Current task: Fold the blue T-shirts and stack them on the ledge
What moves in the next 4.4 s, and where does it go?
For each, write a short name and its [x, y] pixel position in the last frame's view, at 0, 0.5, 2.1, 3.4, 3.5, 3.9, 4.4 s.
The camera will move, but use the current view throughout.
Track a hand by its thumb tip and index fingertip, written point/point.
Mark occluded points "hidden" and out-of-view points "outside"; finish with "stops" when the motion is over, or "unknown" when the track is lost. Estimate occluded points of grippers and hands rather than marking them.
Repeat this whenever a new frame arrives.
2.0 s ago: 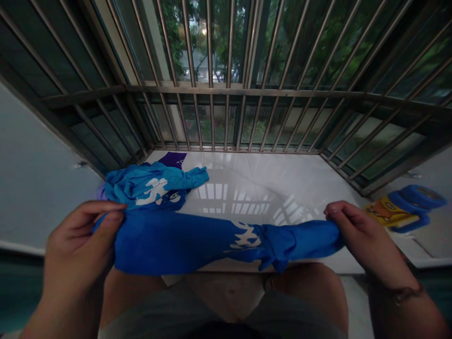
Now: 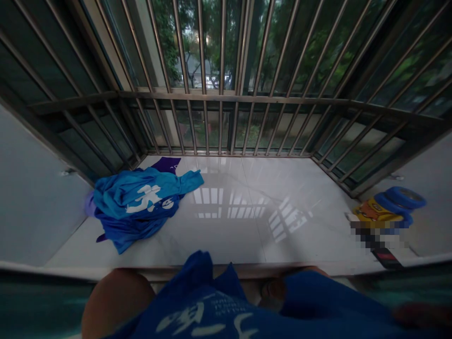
turquoise T-shirt with white print and green logo: [140, 193] [140, 193] [112, 196] [123, 198] stops

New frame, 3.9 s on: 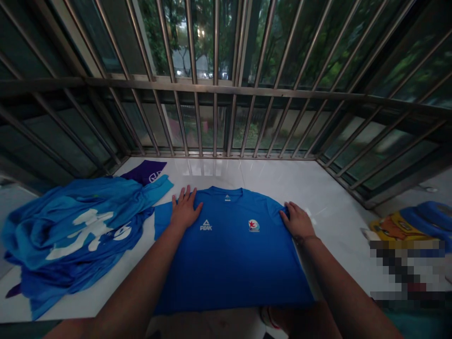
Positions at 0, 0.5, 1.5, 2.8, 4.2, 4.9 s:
royal blue T-shirt with white PEAK logo: [230, 248] [230, 246] [235, 248] [238, 252] [231, 257] [244, 244]
left hand: [200, 201]/[196, 189] [176, 205]/[179, 194] [168, 271]/[172, 255] [183, 258]/[184, 242] [175, 241]/[184, 232] [183, 216]/[191, 214]
right hand: [282, 211]/[286, 203] [290, 210]/[292, 211] [303, 231]/[304, 229] [226, 231]/[227, 222] [192, 191]/[198, 189] [189, 242]/[191, 229]

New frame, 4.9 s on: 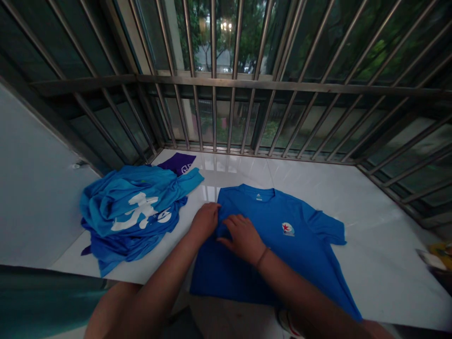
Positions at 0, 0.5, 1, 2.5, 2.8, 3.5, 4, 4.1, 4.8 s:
royal blue T-shirt with white PEAK logo: [275, 245] [276, 247] [251, 257] [268, 256] [267, 258] [265, 256] [269, 258] [268, 258] [267, 250]
left hand: [215, 210]/[221, 208] [213, 222]/[213, 213] [202, 230]/[212, 225] [292, 212]/[296, 207] [290, 211]/[295, 204] [295, 211]/[295, 202] [294, 211]/[293, 199] [294, 210]/[292, 202] [259, 203]/[263, 197]
right hand: [221, 235]/[223, 222] [222, 222]/[224, 221] [216, 191]/[221, 190] [328, 208]/[329, 209] [299, 229]/[296, 222] [320, 252]/[313, 237] [329, 262]/[319, 249] [322, 260]/[314, 247] [313, 237]/[309, 240]

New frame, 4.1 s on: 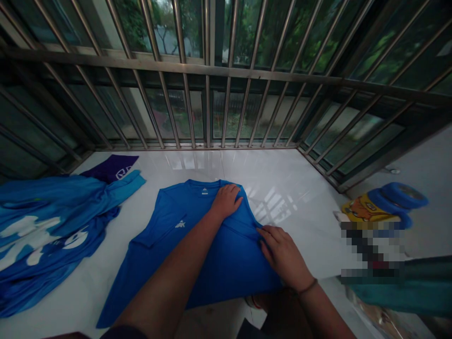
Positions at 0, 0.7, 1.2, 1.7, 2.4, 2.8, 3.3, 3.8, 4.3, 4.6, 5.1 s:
royal blue T-shirt with white PEAK logo: [215, 252] [211, 245] [205, 242] [197, 254] [202, 255] [203, 256] [204, 251] [202, 253] [204, 253] [205, 251] [205, 233]
left hand: [241, 198]/[241, 191] [205, 198]/[211, 191] [186, 185]/[184, 184] [165, 221]/[171, 221] [156, 213]/[155, 209] [152, 217]/[153, 209] [166, 209]/[164, 207] [152, 230]/[159, 227] [158, 215]/[165, 212] [161, 220]/[165, 207] [162, 192]/[165, 185]
right hand: [262, 241]/[256, 230] [251, 222]/[251, 224] [222, 182]/[225, 180] [230, 220]/[229, 219] [245, 213]/[248, 209] [249, 209]/[250, 207] [244, 200]/[242, 200] [252, 224]/[246, 222] [256, 210]/[254, 206] [249, 211]/[248, 209] [253, 190]/[252, 189]

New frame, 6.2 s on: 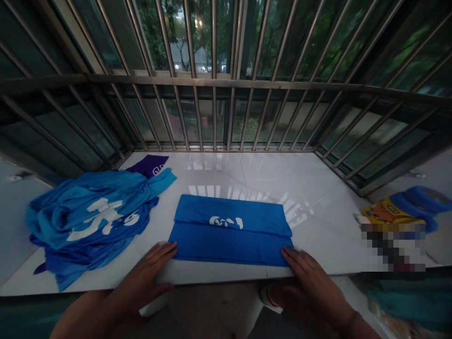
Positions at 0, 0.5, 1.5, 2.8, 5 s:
royal blue T-shirt with white PEAK logo: [231, 231] [232, 256] [250, 231] [217, 236] [327, 209]
left hand: [170, 278]/[177, 250] [157, 288]/[168, 283] [172, 226]/[172, 225] [187, 239]/[197, 232] [190, 247]/[194, 237]
right hand: [289, 275]/[282, 252] [311, 282]/[301, 280] [300, 217]/[300, 225] [197, 243]/[195, 242] [336, 218]/[331, 228]

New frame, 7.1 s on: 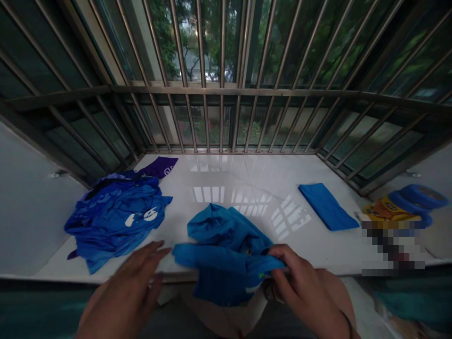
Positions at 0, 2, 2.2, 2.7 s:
turquoise T-shirt with white print and green logo: [230, 252] [245, 291] [252, 297] hidden
right hand: [275, 266]/[268, 258] [329, 275]/[315, 264] [341, 284]/[329, 274] unknown

